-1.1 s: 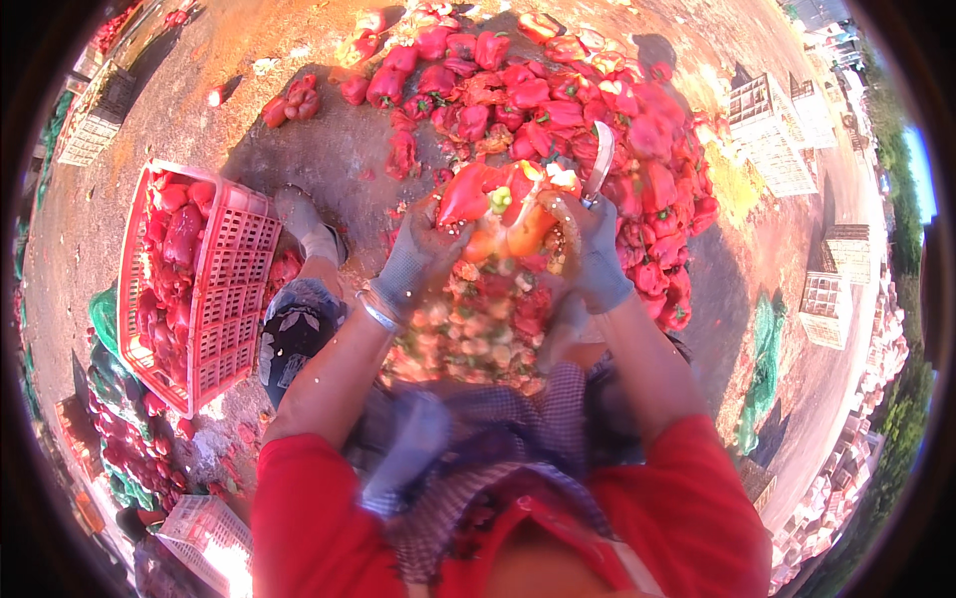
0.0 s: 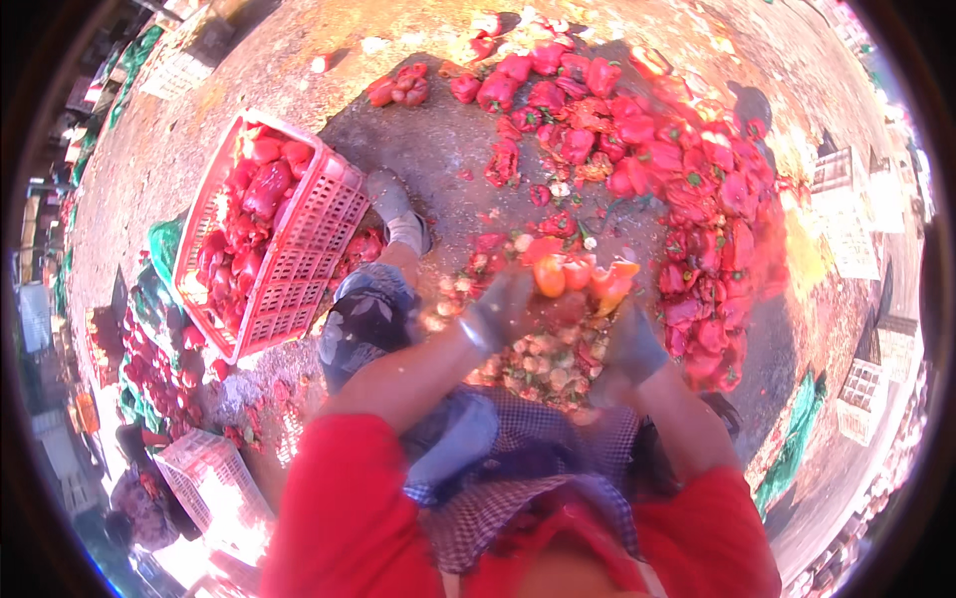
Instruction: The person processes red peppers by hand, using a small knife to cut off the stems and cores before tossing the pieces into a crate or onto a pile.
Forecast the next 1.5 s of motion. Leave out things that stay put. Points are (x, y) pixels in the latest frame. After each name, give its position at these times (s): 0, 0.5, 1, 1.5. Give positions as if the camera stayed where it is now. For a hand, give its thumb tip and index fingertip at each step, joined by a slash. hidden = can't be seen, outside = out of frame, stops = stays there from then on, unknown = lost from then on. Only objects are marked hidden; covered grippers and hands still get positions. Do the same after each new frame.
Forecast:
split red-orange pepper: (580, 277) (340, 139) (290, 160) (300, 157)
small curved knife: hidden (651, 229) (641, 225) (616, 224)
left hand: (571, 294)/(578, 268) (335, 144)/(327, 115) (281, 170)/(264, 163) (315, 170)/(300, 163)
right hand: (618, 285)/(592, 278) (636, 247)/(613, 246) (604, 284)/(606, 243) (591, 282)/(581, 237)

